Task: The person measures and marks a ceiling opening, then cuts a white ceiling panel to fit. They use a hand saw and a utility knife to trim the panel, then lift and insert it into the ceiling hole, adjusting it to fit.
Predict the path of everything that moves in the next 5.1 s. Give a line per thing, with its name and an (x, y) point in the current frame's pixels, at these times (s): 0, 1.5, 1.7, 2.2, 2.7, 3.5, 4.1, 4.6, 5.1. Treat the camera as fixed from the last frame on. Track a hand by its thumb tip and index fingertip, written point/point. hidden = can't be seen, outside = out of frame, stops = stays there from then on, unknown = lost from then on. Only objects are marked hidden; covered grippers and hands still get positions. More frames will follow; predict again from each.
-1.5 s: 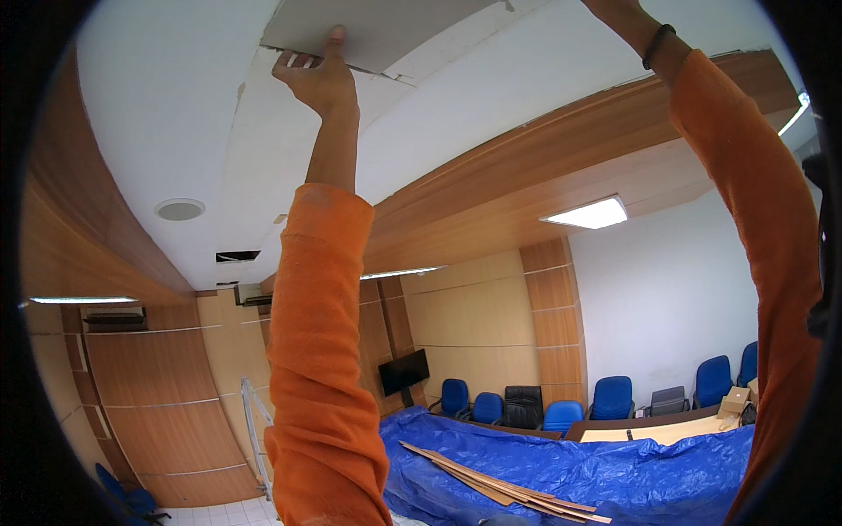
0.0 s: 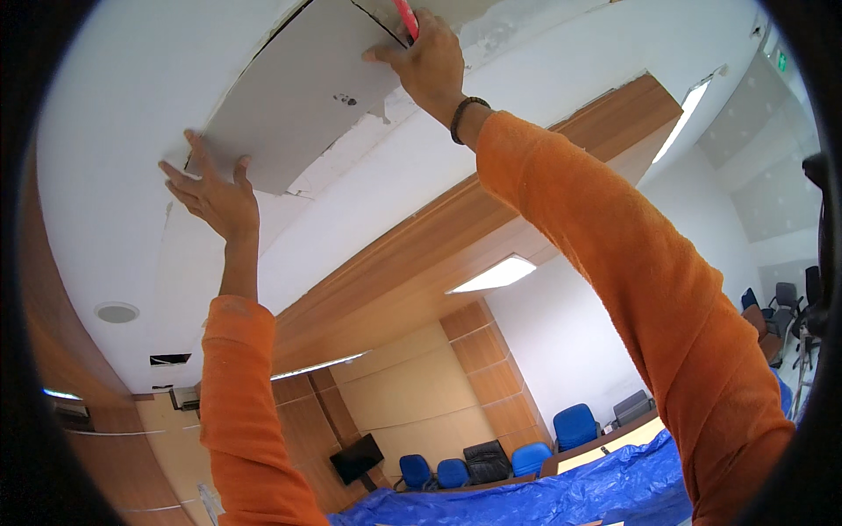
left hand: (239, 158)/(192, 129) (301, 135)/(214, 120) (309, 110)/(209, 120) (306, 111)/(208, 120) (316, 125)/(224, 107) (303, 126)/(222, 103) (303, 133)/(229, 103) (314, 154)/(243, 110) (314, 150)/(239, 111)
right hand: (371, 54)/(406, 25) (376, 46)/outside (377, 46)/outside (376, 44)/outside (379, 44)/(403, 18) (381, 41)/(403, 17) (381, 45)/(398, 11) (382, 44)/(398, 22) (431, 4)/(444, 3)

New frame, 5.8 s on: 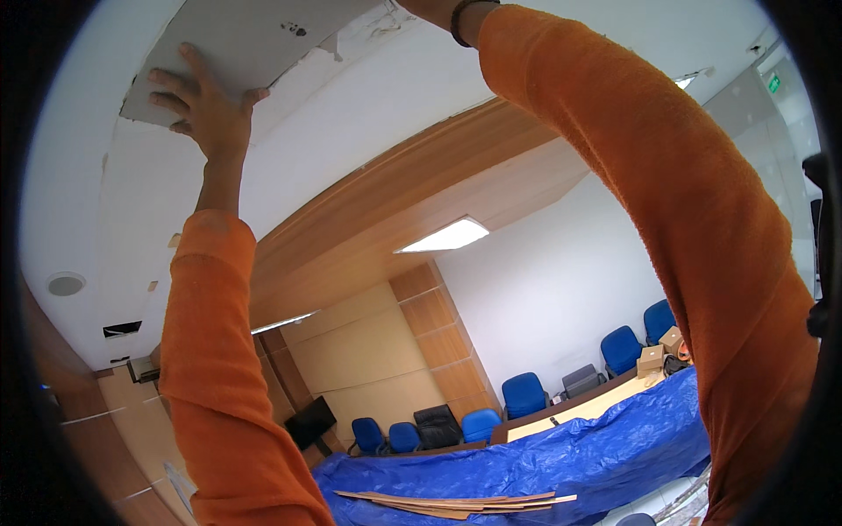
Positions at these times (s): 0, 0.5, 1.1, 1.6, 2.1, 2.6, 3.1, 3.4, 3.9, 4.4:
gray-white ceiling panel: (241, 37) (241, 34) (245, 40) (245, 40) (251, 16) (243, 24) (238, 45) (237, 62) (210, 93) (204, 107)
left hand: (259, 87)/(190, 44) (257, 84)/(190, 42) (258, 78)/(197, 42) (258, 79)/(196, 39) (253, 96)/(191, 50) (239, 105)/(157, 72) (234, 116)/(154, 81) (232, 115)/(159, 79) (231, 120)/(163, 87) (216, 143)/(179, 153)

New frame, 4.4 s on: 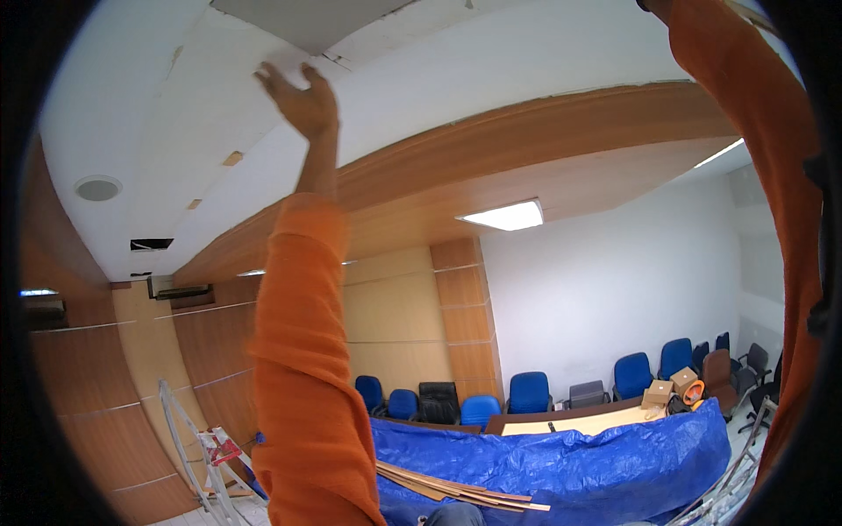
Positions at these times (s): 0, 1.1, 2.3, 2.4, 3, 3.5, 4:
gray-white ceiling panel: (312, 16) outside outside outside outside outside outside
left hand: (309, 61)/(262, 65) (360, 2)/(299, 51) (346, 57)/(303, 46) (348, 63)/(302, 48) (354, 50)/(309, 49) (335, 11)/(273, 60) (335, 16)/(299, 52)

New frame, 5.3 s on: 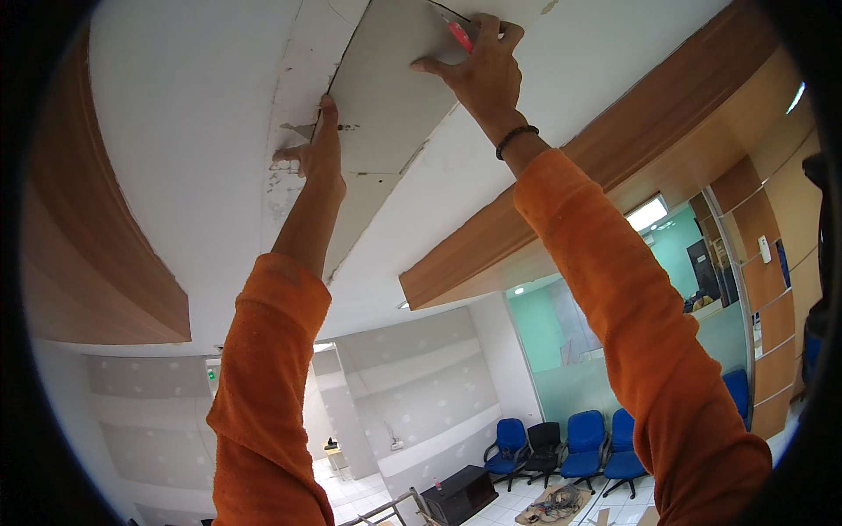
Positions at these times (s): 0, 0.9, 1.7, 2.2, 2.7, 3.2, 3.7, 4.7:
gray-white ceiling panel: (385, 85) (390, 95) (404, 87) (393, 82) (383, 82) (384, 82) (385, 84) (418, 274)
red utility knife: (458, 34) (477, 51) (477, 51) (473, 46) (461, 47) (456, 39) (457, 52) (489, 250)
right hand: (417, 68)/(479, 21) (431, 59)/(479, 23) (438, 69)/(480, 38) (437, 66)/(476, 35) (428, 65)/(465, 28) (432, 51)/(461, 25) (428, 66)/(468, 32) (461, 262)/(490, 232)

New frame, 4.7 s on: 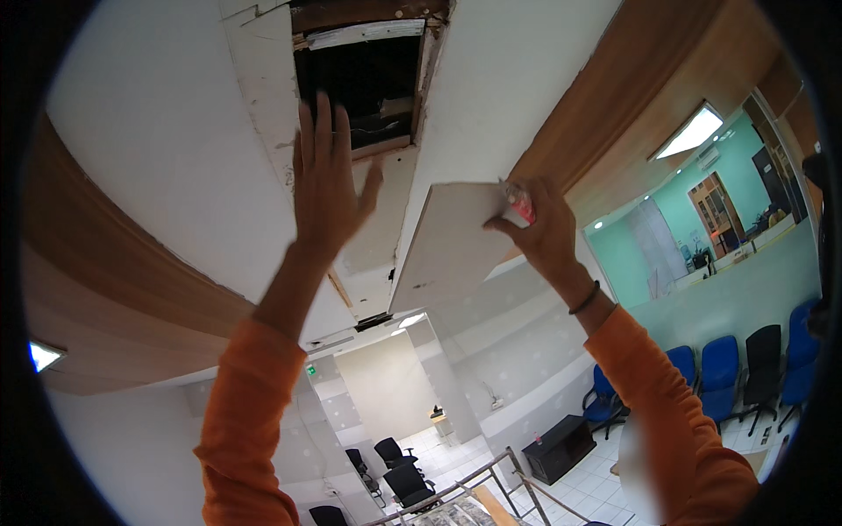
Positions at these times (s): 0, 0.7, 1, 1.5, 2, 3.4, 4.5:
gray-white ceiling panel: (450, 246) (432, 289) (424, 322) (388, 380) (334, 475) outside (318, 317)
red utility knife: (520, 205) (510, 253) (503, 287) (447, 356) (384, 456) (395, 515) (389, 370)
left hand: (376, 160)/(342, 108) (360, 100)/(319, 54) (332, 98)/(300, 53) (351, 343)/(342, 321) (277, 464)/(279, 469) outside (287, 325)/(249, 316)
right hand: (493, 224)/(516, 186) (471, 272)/(498, 231) (464, 305)/(490, 268) (419, 368)/(442, 338) (356, 465)/(377, 440) (372, 523)/(388, 504) (360, 372)/(367, 365)

